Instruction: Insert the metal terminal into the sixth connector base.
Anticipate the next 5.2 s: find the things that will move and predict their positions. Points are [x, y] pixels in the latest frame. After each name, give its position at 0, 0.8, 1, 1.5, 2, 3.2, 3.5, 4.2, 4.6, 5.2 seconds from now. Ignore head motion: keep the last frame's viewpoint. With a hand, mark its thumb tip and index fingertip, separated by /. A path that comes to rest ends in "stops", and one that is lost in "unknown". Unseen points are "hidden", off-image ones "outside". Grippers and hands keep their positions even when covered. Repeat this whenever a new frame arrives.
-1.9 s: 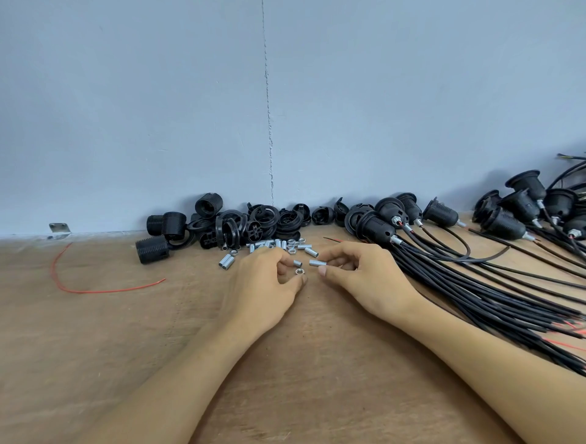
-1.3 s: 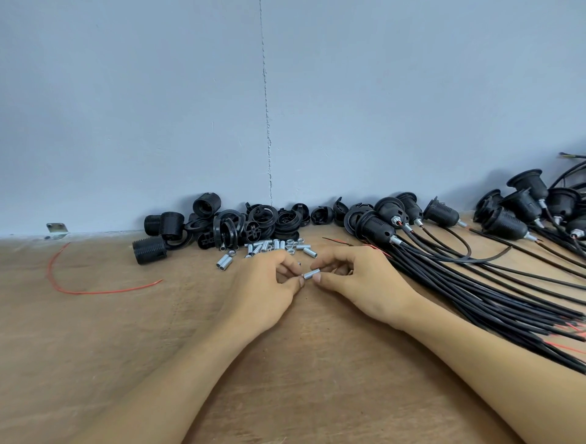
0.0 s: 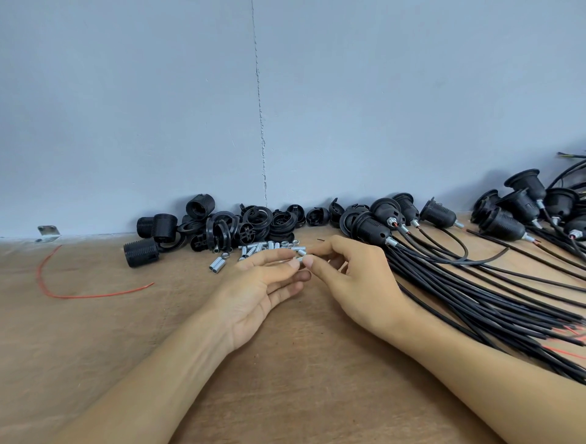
small metal hex nut: hidden hidden hidden hidden hidden [307, 253] [307, 254] [306, 264] [305, 266] [303, 268]
left hand: [297, 266]/[298, 254] [296, 260]/[303, 257] [299, 267]/[304, 258] [300, 269]/[303, 259] [302, 271]/[303, 260] [301, 279]/[293, 249] [300, 273]/[295, 254] [301, 269]/[304, 260] [307, 262]/[313, 264] [302, 267]/[303, 259]
right hand: [307, 257]/[305, 257] [304, 255]/[303, 262] [307, 249]/[311, 277] [308, 249]/[314, 273] [307, 252]/[311, 273] [316, 246]/[321, 266] [315, 247]/[319, 267] [310, 263]/[311, 261] [309, 263]/[307, 262] [315, 219]/[311, 210]

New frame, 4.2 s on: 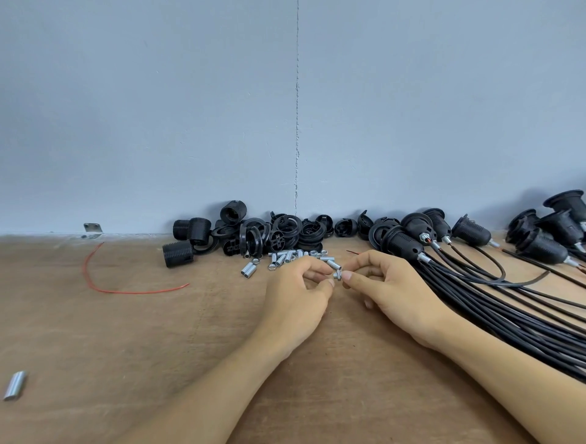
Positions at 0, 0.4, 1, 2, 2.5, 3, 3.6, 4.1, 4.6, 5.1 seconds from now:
threaded metal tube: [337, 275] [339, 276] [333, 277] [317, 263] [336, 274] [329, 271] [329, 270] [329, 270] [328, 271] [326, 266]
black plastic connector base cap: [345, 228] [345, 228] [342, 229] [344, 245] [349, 272] [341, 271] [342, 269] [342, 269] [340, 272] [337, 263]
left hand: [333, 280]/[336, 271] [340, 273]/[346, 275] [334, 278]/[336, 270] [325, 269]/[315, 264] [330, 277]/[332, 270] [323, 272]/[326, 273] [324, 272]/[327, 271] [323, 272]/[327, 272] [324, 273]/[326, 273] [321, 267]/[323, 269]
right hand: [342, 274]/[343, 272] [342, 274]/[340, 273] [345, 230]/[341, 221] [353, 241]/[343, 243] [352, 267]/[337, 261] [349, 277]/[335, 257] [363, 237]/[335, 260] [362, 239]/[335, 262] [349, 254]/[327, 254] [340, 274]/[322, 280]

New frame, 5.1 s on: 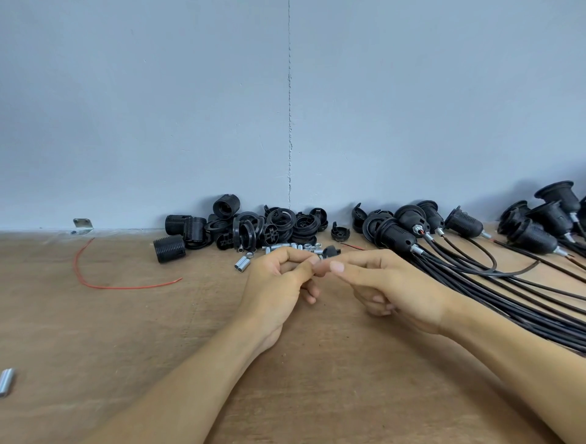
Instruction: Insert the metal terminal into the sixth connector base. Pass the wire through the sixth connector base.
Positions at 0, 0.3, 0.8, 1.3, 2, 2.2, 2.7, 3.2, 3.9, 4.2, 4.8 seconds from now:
threaded metal tube: [320, 258] [323, 266] [318, 258] [321, 263] [320, 266] [325, 272] hidden hidden hidden hidden [327, 269]
black plastic connector base cap: [331, 255] [334, 266] [329, 258] [331, 267] [330, 265] [336, 273] [327, 268] [331, 266] [344, 262] [335, 267] [343, 266]
black cable with red and black wire ends: hidden hidden hidden hidden hidden hidden [366, 250] [370, 252] [347, 273] [310, 266] [321, 324]
left hand: [315, 260]/[317, 262] [318, 263]/[321, 266] [313, 255]/[316, 263] [319, 261]/[320, 268] [315, 261]/[318, 264] [323, 265]/[325, 264] [322, 258]/[320, 257] [331, 271]/[317, 272] [311, 242]/[327, 259] [269, 229]/[286, 249] [286, 235]/[301, 259]
right hand: [333, 266]/[316, 272] [331, 278]/[318, 254] [337, 263]/[340, 297] [335, 255]/[332, 272] [323, 274]/[324, 251] [322, 286]/[321, 258] [347, 272]/[367, 244] [377, 253]/[378, 252] [336, 283]/[338, 259] [339, 266]/[329, 243] [336, 278]/[335, 257]

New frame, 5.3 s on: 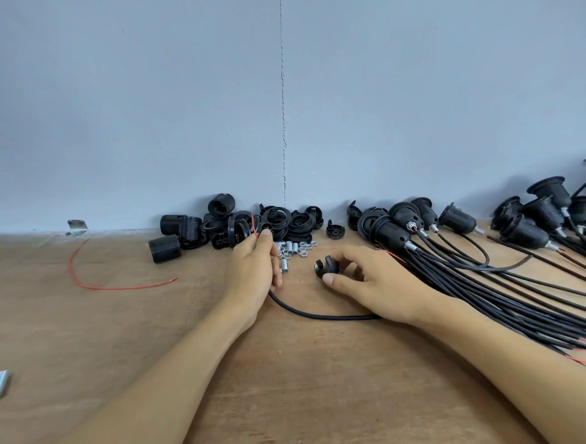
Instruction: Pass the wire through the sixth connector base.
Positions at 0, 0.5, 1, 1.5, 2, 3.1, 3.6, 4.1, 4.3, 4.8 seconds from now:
black plastic connector base cap: [327, 267] [329, 266] [339, 256] [356, 243] [350, 245] [354, 245] [359, 245] stops
black cable with red and black wire ends: [316, 317] [318, 316] [269, 370] [241, 378] [288, 349] [294, 242] stops
left hand: [267, 230]/[277, 254] [260, 227]/[280, 247] [302, 251]/[306, 266] [310, 265]/[325, 253] [295, 240]/[298, 244] [282, 238]/[284, 240] [277, 238]/[280, 238] [283, 239]/[287, 238] stops
right hand: [326, 278]/[328, 275] [327, 276]/[326, 264] [337, 264]/[335, 245] [359, 229]/[353, 245] [352, 232]/[339, 250] [357, 225]/[335, 250] [363, 234]/[347, 247] [363, 230]/[335, 241] stops

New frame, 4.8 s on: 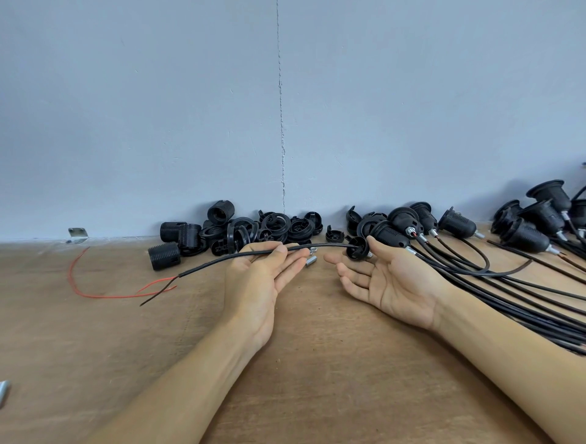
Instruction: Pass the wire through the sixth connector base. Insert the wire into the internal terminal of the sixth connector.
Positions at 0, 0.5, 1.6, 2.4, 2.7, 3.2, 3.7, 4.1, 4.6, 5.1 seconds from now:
threaded metal tube: hidden hidden hidden [339, 256] [331, 250] [320, 242] [313, 256] [322, 278] [322, 285] [322, 285]
small metal hex nut: hidden hidden hidden hidden hidden [316, 243] [309, 255] [313, 268] [318, 284] [318, 284]
black plastic connector base cap: [358, 248] [358, 245] [358, 244] [322, 261] [334, 246] [306, 243] [298, 250] [310, 273] [308, 282] [308, 282]
black cable with red and black wire ends: [295, 247] [293, 248] [296, 250] [291, 258] [301, 250] [342, 240] [323, 256] [335, 284] stops
left hand: [284, 250]/[285, 245] [281, 251]/[281, 246] [286, 250]/[288, 248] [318, 255]/[321, 254] [327, 255]/[330, 254] [313, 247]/[312, 249] [303, 250]/[314, 260] [316, 258]/[318, 291] [234, 242]/[228, 235] [186, 268]/[180, 247]
right hand: [364, 235]/[335, 246] [363, 235]/[336, 245] [362, 230]/[335, 240] [325, 254]/[311, 258] [339, 233]/[319, 246] [370, 222]/[358, 236] [326, 255]/[346, 285] [312, 289]/[301, 255] [312, 293]/[300, 266] [311, 293]/[301, 267]

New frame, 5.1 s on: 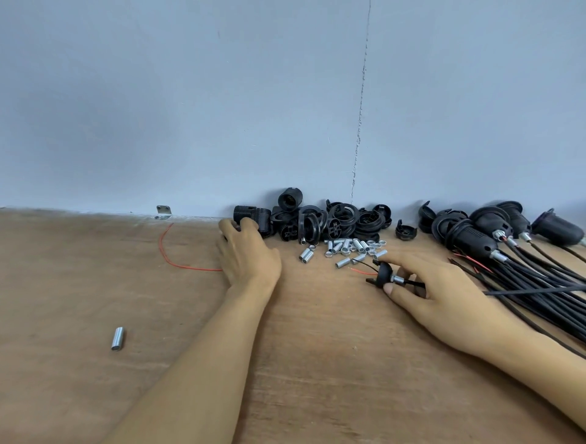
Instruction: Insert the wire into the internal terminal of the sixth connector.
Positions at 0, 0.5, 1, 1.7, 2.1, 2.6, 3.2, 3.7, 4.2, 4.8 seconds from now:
black plastic connector base cap: [383, 275] [389, 277] [433, 269] [444, 272] [441, 277] [441, 279] [442, 281] [441, 281] [436, 280] [435, 283]
black cable with red and black wire ends: [416, 284] [419, 285] [515, 274] [533, 278] [536, 279] [538, 278] [539, 274] stops
black threaded socket body: [234, 231] [237, 225] [369, 263] [385, 273] [381, 271] [382, 273] [386, 276] stops
left hand: [258, 250]/[253, 229] [273, 238]/[259, 219] [371, 279]/[384, 250] [395, 287]/[396, 256] [398, 287]/[389, 257] [394, 288]/[394, 259] [394, 289]/[404, 259] [401, 293]/[404, 250] [409, 290]/[406, 263] [412, 293]/[405, 268]
right hand: [385, 286]/[375, 258] [381, 285]/[376, 260] [424, 279]/[398, 259] [411, 264]/[408, 268] [406, 272]/[405, 275] [406, 275]/[406, 280] [405, 273]/[408, 284] [413, 276]/[410, 282] [411, 274]/[407, 283] [416, 277]/[409, 284]

